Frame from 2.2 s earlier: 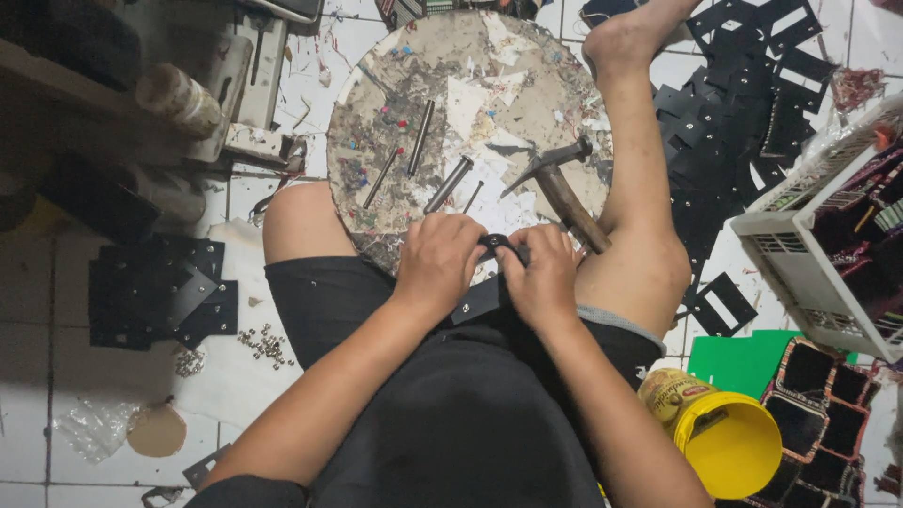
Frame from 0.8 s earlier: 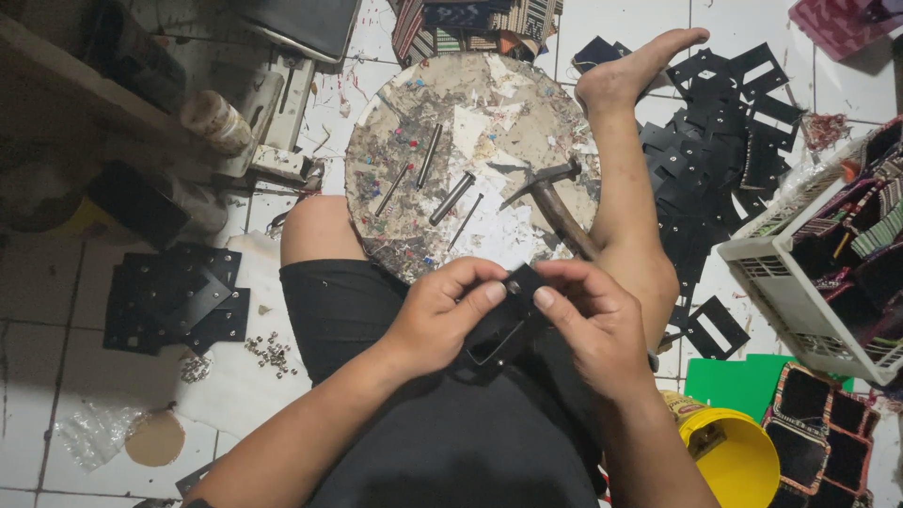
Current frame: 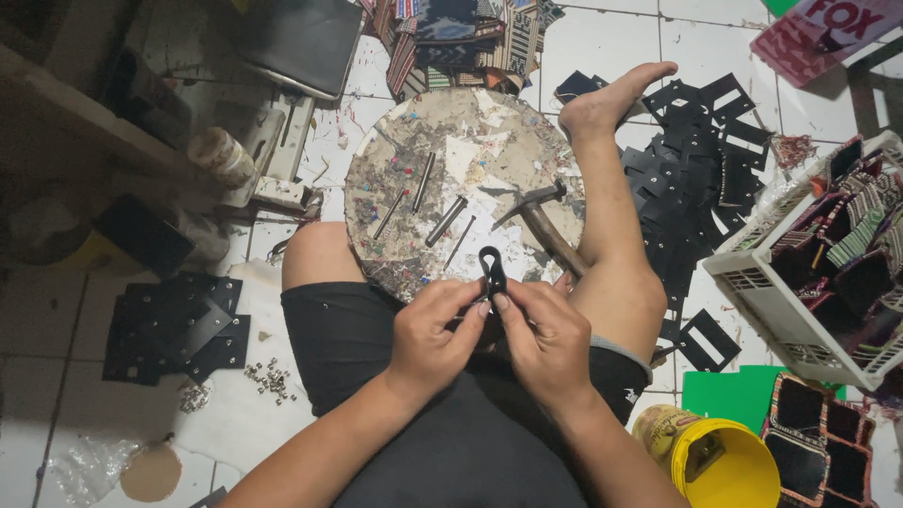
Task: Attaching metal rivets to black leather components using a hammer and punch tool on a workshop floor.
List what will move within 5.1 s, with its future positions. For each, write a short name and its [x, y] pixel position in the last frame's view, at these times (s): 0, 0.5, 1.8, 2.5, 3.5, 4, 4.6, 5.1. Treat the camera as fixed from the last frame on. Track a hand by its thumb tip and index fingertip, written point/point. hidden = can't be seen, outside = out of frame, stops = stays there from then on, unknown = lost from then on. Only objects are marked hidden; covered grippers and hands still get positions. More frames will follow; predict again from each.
black leather piece with slot and snaps: [491, 285] [507, 287] [523, 352] [528, 375] [526, 366] [483, 325] [499, 349] [500, 345]
left hand: [488, 305]/[486, 282] [498, 329]/[502, 313] [506, 349]/[524, 329] [514, 374]/[529, 354] [512, 369]/[529, 343] [478, 304]/[465, 300] [479, 306]/[488, 309] [483, 304]/[487, 310]
right hand: [503, 297]/[496, 280] [509, 308]/[506, 299] [527, 352]/[524, 336] [531, 379]/[533, 352] [532, 370]/[527, 347] [507, 333]/[505, 318] [522, 324]/[521, 317] [537, 315]/[535, 305]

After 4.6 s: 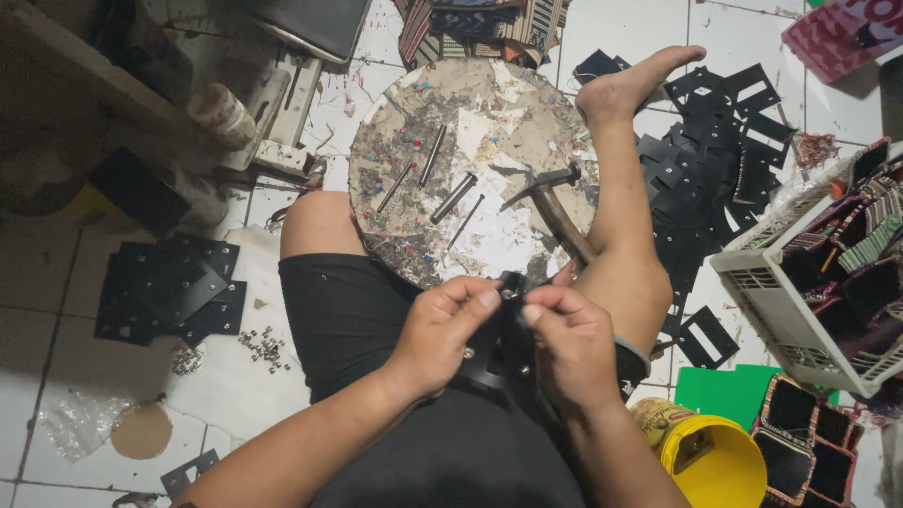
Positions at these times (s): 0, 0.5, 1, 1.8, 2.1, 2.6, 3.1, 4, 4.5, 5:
black leather piece with slot and snaps: [502, 336] [503, 331] [498, 337] [497, 319] [493, 323] [485, 315] [486, 310] [488, 289] [486, 297] [490, 284]
left hand: [484, 291]/[493, 294] [490, 289]/[493, 295] [482, 290]/[483, 304] [478, 293]/[486, 292] [476, 285]/[474, 302] [473, 274]/[472, 293] [472, 269]/[472, 291] [463, 264]/[468, 286] stops
right hand: [527, 311]/[526, 304] [543, 303]/[542, 293] [527, 309]/[527, 296] [520, 310]/[517, 298] [515, 302]/[510, 295] [507, 291]/[503, 285] [505, 288]/[501, 280] [510, 294]/[508, 285] [516, 291]/[510, 282] [513, 288]/[506, 273]

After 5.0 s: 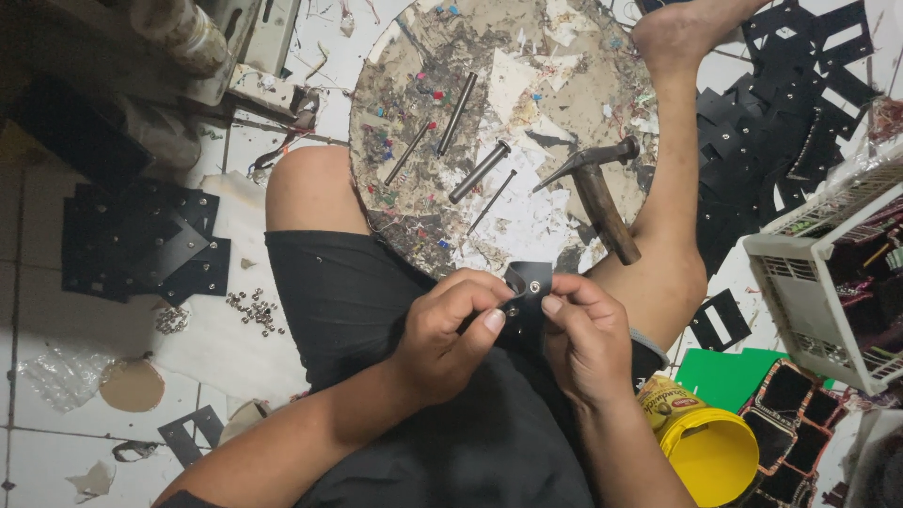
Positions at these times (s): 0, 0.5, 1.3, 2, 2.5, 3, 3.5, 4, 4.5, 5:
black leather piece with slot and snaps: [525, 308] [528, 308] [518, 307] [527, 320] [521, 328] [522, 323] [525, 255] [527, 243] [516, 242] [519, 245]
thick metal punch: [480, 172] [480, 172] [480, 172] [480, 172] [480, 172] [480, 172] [480, 172] [484, 175] [469, 200] [489, 201]
left hand: [495, 307]/[498, 325] [501, 312]/[503, 321] [467, 266]/[478, 280] [481, 300]/[487, 309] [484, 303]/[489, 312] [484, 290]/[489, 301] [437, 201]/[445, 186] [468, 202]/[467, 174] [487, 231]/[487, 207] [497, 219]/[500, 201]
right hand: [546, 301]/[539, 281] [532, 296]/[531, 287] [571, 289]/[567, 285] [578, 296]/[571, 292] [570, 292]/[563, 291] [560, 286]/[556, 288] [565, 233]/[566, 235] [565, 226]/[565, 227] [553, 227]/[560, 222] [555, 232]/[561, 224]

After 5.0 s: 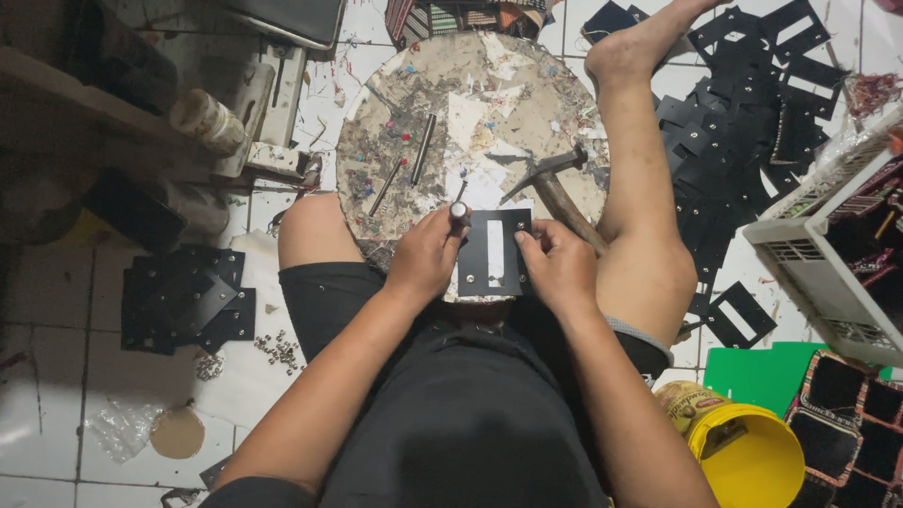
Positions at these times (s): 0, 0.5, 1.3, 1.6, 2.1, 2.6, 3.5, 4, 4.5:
black leather piece with slot and snaps: [494, 253] [492, 254] [492, 254] [492, 254] [492, 254] [493, 252] [514, 264] [516, 285] [495, 341]
thick metal punch: [459, 216] [465, 220] [461, 224] [461, 226] [408, 186] [422, 194] stops
hammer with wooden handle: [555, 190] [551, 184] [496, 226] [497, 229] [567, 169] [572, 183] stops
left hand: [466, 230]/[466, 214] [461, 234]/[462, 221] [467, 237]/[469, 218] [465, 237]/[467, 218] [425, 208]/[412, 201] [460, 242]/[452, 211] [498, 301]/[499, 285] [486, 324]/[510, 317] [485, 341]/[494, 319]
right hand: [524, 236]/[530, 229] [545, 220]/[574, 198] [493, 255]/[508, 238] [494, 260]/[520, 251] [569, 205]/[592, 176] [507, 240]/[525, 230] [522, 293]/[527, 280] [511, 312]/[521, 303] [527, 356]/[516, 332]

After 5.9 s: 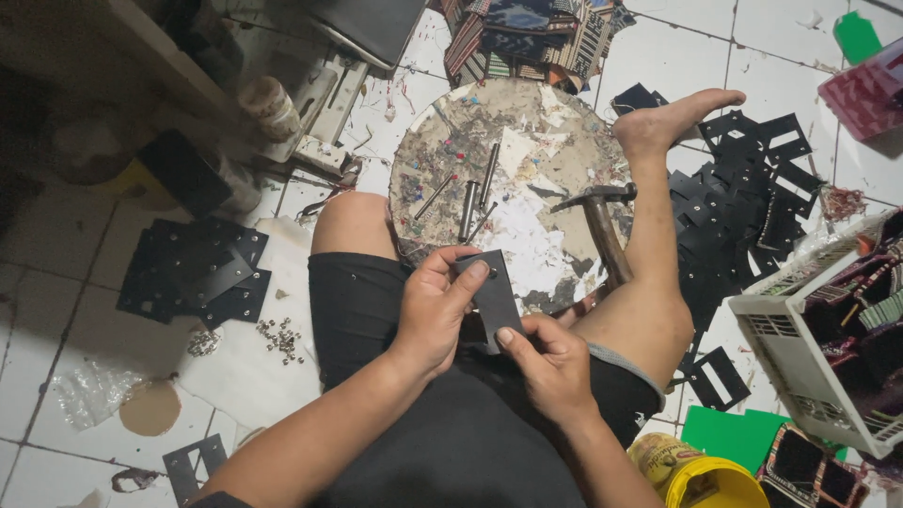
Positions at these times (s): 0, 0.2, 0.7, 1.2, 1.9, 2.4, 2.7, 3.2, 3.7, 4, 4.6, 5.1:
black leather piece with slot and snaps: [492, 296] [487, 297] [506, 318] [515, 331] [487, 299] [491, 304] [479, 313] [323, 302] [224, 295] [239, 296] [221, 274] [221, 274]
left hand: [481, 267]/[477, 254] [483, 271]/[484, 253] [502, 296]/[479, 251] [488, 288]/[499, 294] [468, 297]/[467, 298] [458, 282]/[459, 281] [450, 269]/[437, 268] [238, 285]/[208, 261] [243, 282]/[223, 272] [243, 320]/[223, 309] [243, 369]/[236, 363] [216, 357]/[200, 351]
right hand: [506, 333]/[513, 343] [506, 336]/[503, 308] [528, 311]/[525, 306] [540, 304]/[538, 304] [498, 307]/[502, 314] [477, 328]/[482, 339] [483, 361]/[519, 375] [606, 314]/[603, 318] [677, 318]/[708, 326] [678, 326]/[696, 335] unknown

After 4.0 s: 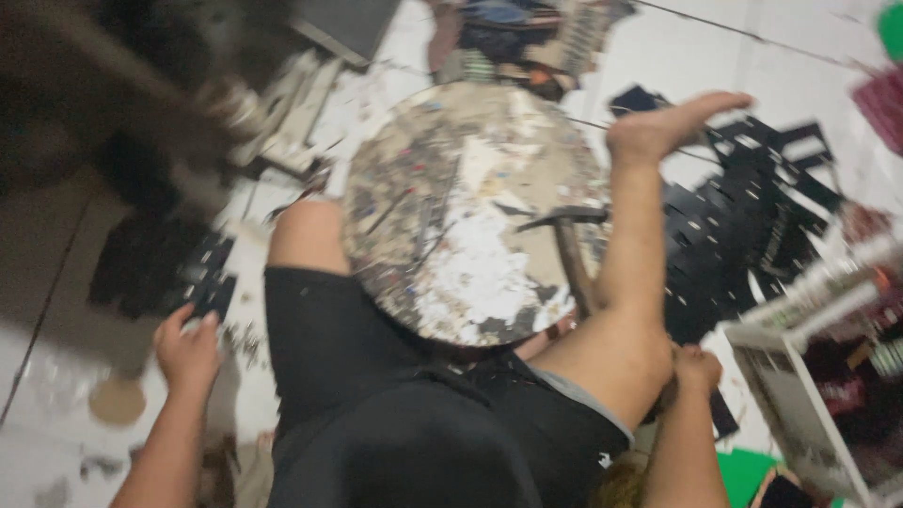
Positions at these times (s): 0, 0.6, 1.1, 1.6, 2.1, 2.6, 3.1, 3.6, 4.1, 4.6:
black leather piece with slot and snaps: [209, 294] [189, 270] stops
left hand: [208, 319]/[189, 306] [206, 369]/[200, 361] [185, 353]/[170, 346] [186, 332]/[187, 335] [184, 321]/[177, 321] [401, 302]/[408, 292] [217, 358]/[216, 351] [240, 351]/[233, 351] [412, 371]/[417, 356] [469, 317]/[469, 280]

